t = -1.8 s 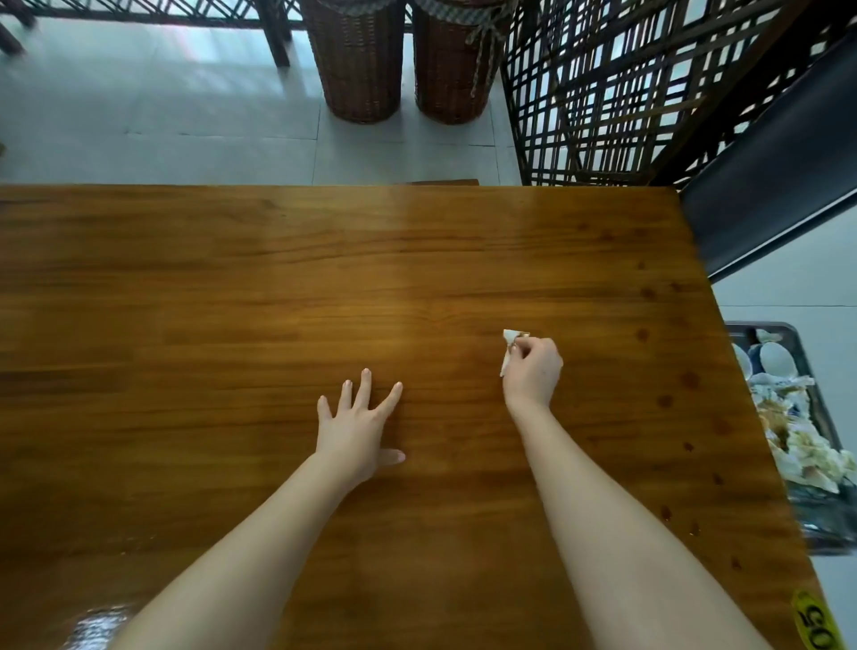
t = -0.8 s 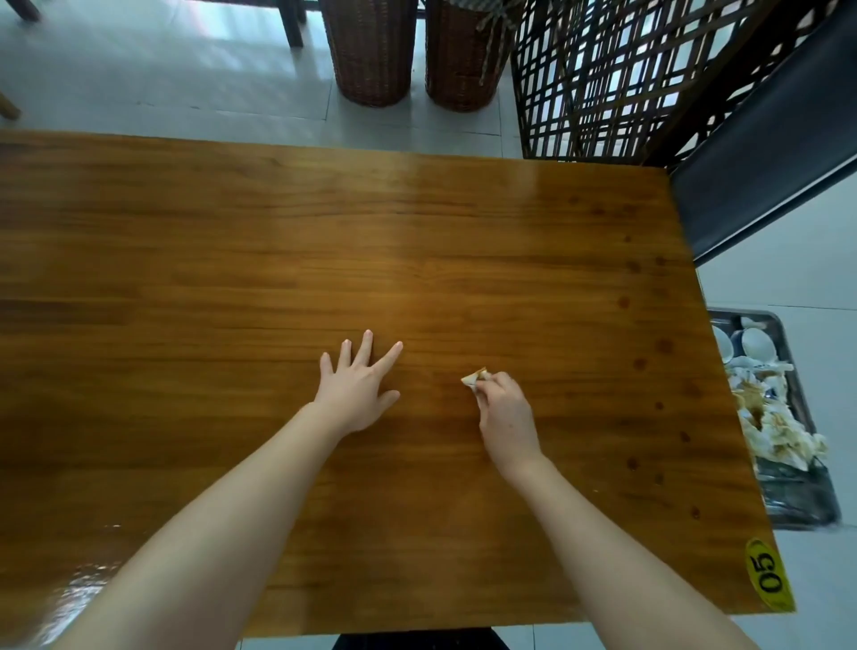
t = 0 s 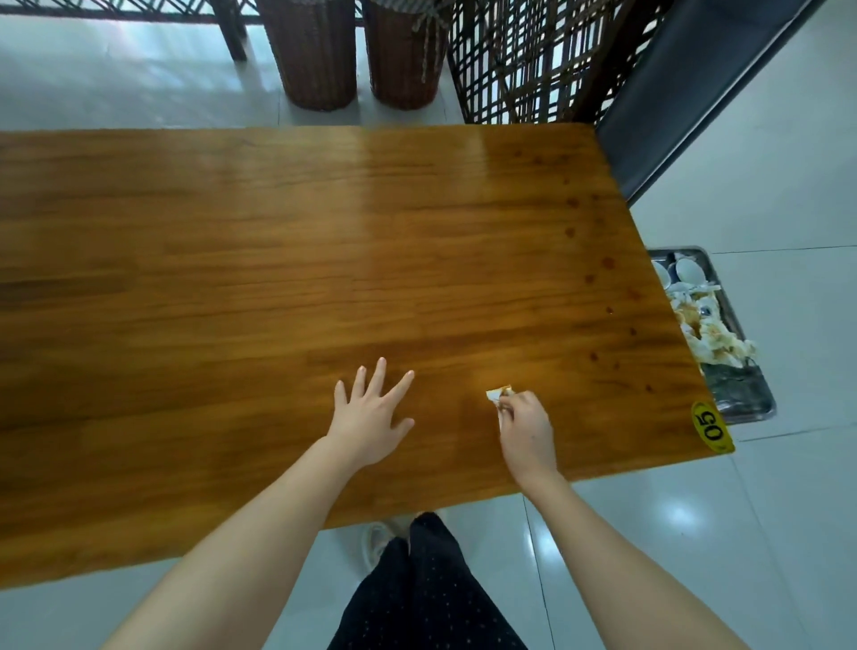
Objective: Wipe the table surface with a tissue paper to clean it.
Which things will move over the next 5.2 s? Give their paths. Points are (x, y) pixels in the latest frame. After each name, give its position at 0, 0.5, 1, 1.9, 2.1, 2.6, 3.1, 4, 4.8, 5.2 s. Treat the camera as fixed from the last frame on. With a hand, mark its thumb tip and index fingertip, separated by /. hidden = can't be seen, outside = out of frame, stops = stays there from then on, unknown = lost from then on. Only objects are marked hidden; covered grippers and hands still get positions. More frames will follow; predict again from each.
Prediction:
stained crumpled tissue: (499, 397) (512, 410) (623, 388) (627, 357) (636, 361) (628, 365) (623, 362) (612, 359) (590, 341) (585, 308)
left hand: (415, 414)/(412, 365) (434, 430)/(433, 382) (494, 404)/(491, 360) (507, 359)/(491, 319) (504, 356)/(488, 317) (505, 350)/(487, 312) (504, 344)/(484, 308) (500, 339)/(480, 299) (509, 344)/(490, 290) (505, 350)/(490, 294)
right hand: (505, 401)/(498, 399) (520, 415)/(512, 407) (634, 390)/(625, 385) (634, 363)/(625, 358) (646, 358)/(639, 349) (631, 380)/(629, 351) (622, 367)/(619, 346) (618, 358)/(621, 361) (595, 340)/(598, 345) (590, 302)/(592, 309)

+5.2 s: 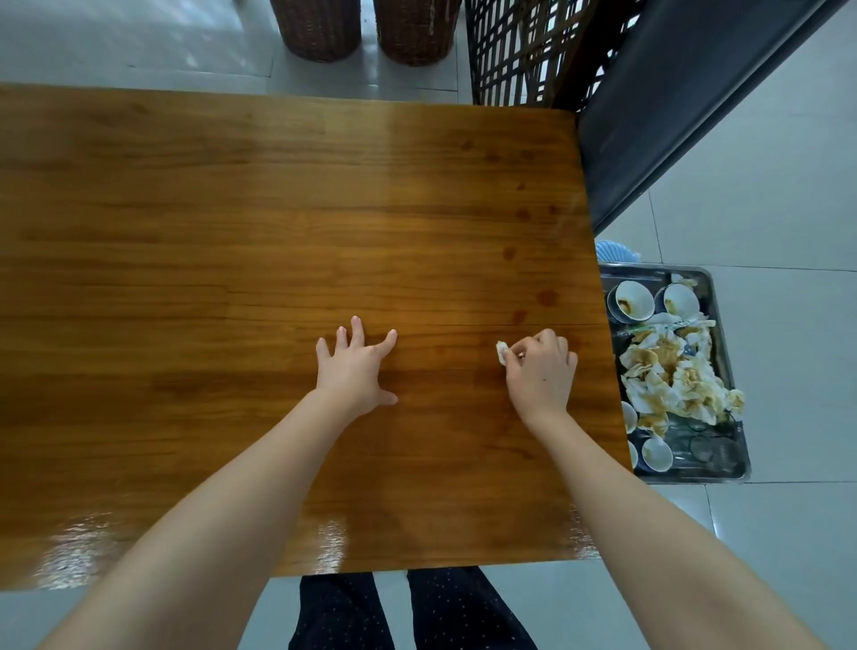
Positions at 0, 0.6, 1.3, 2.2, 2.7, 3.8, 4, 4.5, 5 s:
stained crumpled tissue: (505, 352) (454, 351) (422, 360) (512, 390) (519, 413) (503, 422) (547, 401) (725, 399) (748, 417)
left hand: (396, 393)/(392, 323) (385, 397)/(391, 323) (385, 397)/(391, 324) (385, 398)/(389, 324) (419, 402)/(426, 335) (454, 372)/(462, 315) (487, 373)/(491, 317) (627, 376)/(626, 328) (676, 389)/(673, 344)
right hand: (510, 346)/(514, 354) (457, 345)/(462, 352) (426, 357)/(432, 360) (515, 390)/(521, 396) (525, 412)/(527, 418) (504, 421)/(510, 428) (550, 400)/(556, 407) (723, 393)/(727, 404) (742, 417)/(743, 412)

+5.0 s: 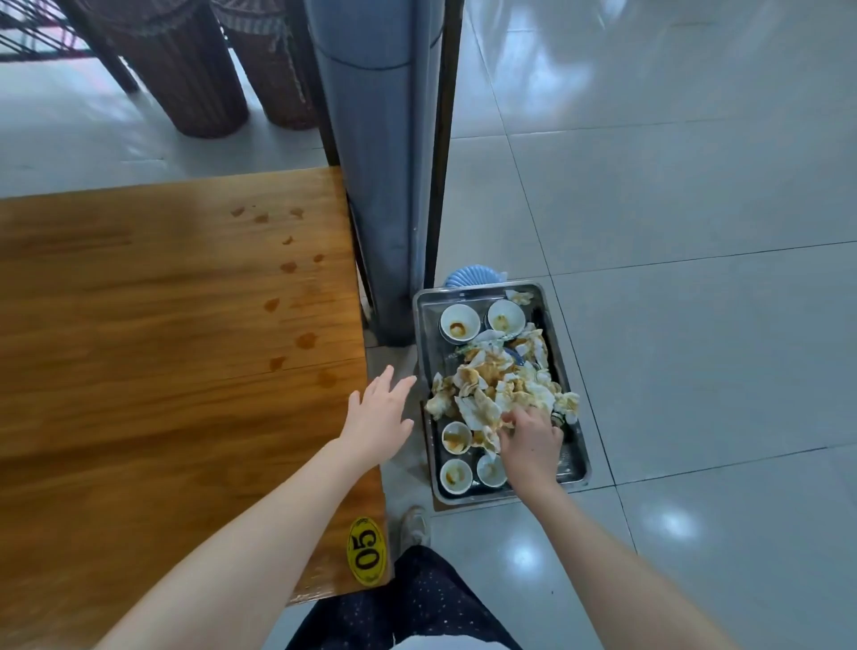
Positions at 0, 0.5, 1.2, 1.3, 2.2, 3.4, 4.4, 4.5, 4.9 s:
left hand: (410, 412)/(411, 368) (345, 427)/(339, 379) outside outside outside outside outside outside outside
right hand: (500, 425)/(504, 421) (457, 423)/(455, 411) (139, 526)/(133, 491) (73, 554)/(65, 517) outside outside outside outside outside

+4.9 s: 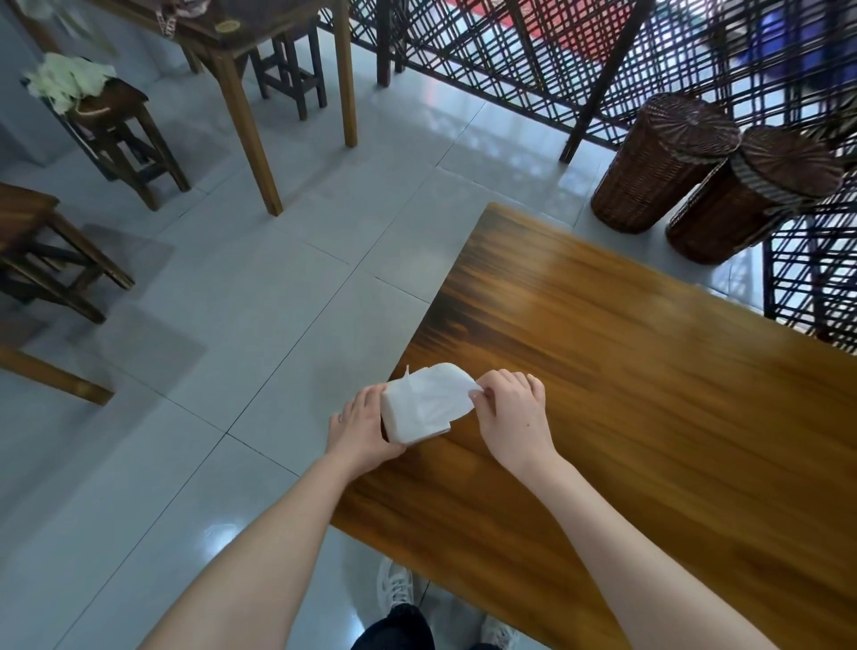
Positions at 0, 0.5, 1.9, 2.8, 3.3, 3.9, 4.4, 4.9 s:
clean white tissue sheet: (443, 391) (512, 400) (776, 615) outside outside outside outside outside
left hand: (412, 442)/(385, 381) (417, 443)/(392, 379) (650, 556)/(647, 485) (721, 584)/(723, 521) outside/(829, 579) outside outside outside
right hand: (476, 385)/(473, 386) (552, 413)/(551, 410) outside/(848, 623) outside outside outside outside outside

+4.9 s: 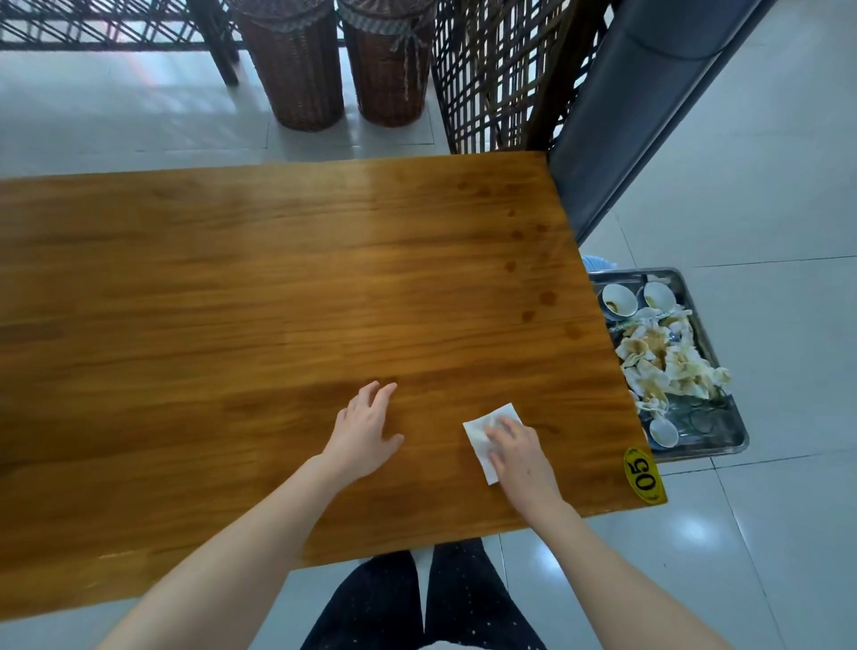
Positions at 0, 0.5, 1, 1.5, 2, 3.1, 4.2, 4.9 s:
clean white tissue sheet: (490, 437) (503, 437) (554, 404) (521, 452) (565, 447) (471, 449) (438, 431) (463, 369)
left hand: (401, 430)/(391, 377) (429, 416)/(411, 371) (437, 409)/(420, 363) (436, 431)/(422, 383) (427, 433)/(416, 384) (411, 446)/(397, 388) (403, 427)/(390, 363) (401, 420)/(389, 359)
right hand: (493, 445)/(485, 423) (514, 439)/(506, 438) (562, 423)/(554, 393) (535, 465)/(524, 455) (575, 446)/(567, 447) (477, 444)/(471, 451) (437, 434)/(432, 429) (464, 363)/(460, 366)

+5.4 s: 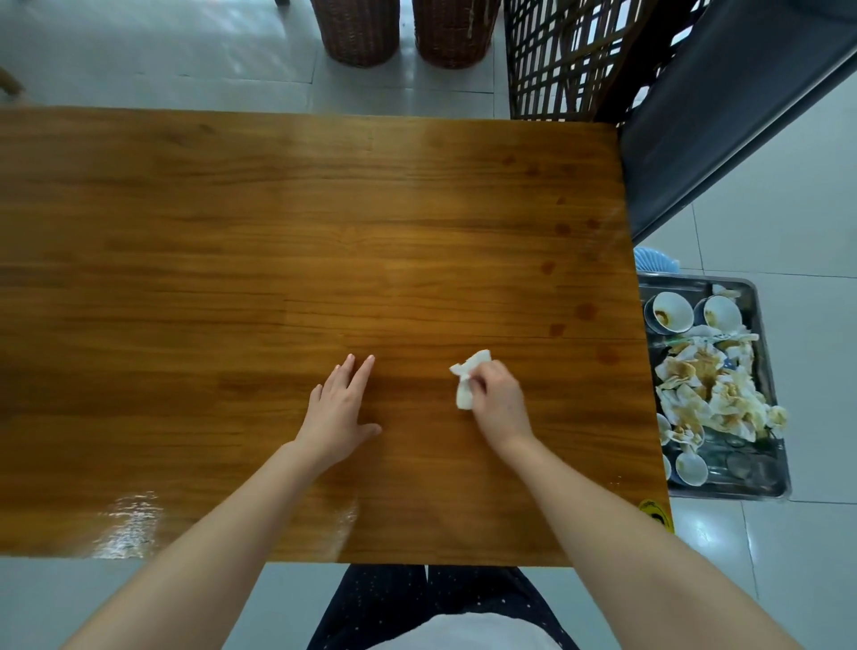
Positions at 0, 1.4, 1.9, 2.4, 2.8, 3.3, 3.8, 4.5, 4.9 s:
clean white tissue sheet: (469, 377) (573, 398) (575, 403) (567, 399) (596, 378) (622, 353) (583, 372) (539, 332) (552, 317)
left hand: (379, 421)/(366, 349) (406, 414)/(406, 348) (454, 381)/(456, 317) (455, 385)/(456, 320) (457, 375)/(459, 307) (462, 339)/(465, 274) (457, 340)/(469, 263) stops
right hand: (475, 379)/(468, 384) (577, 402)/(568, 400) (630, 375)/(624, 367) (557, 410)/(560, 395) (597, 386)/(595, 372) (631, 357)/(626, 348) (588, 380)/(582, 374) (541, 339)/(536, 328) (556, 332)/(551, 320)

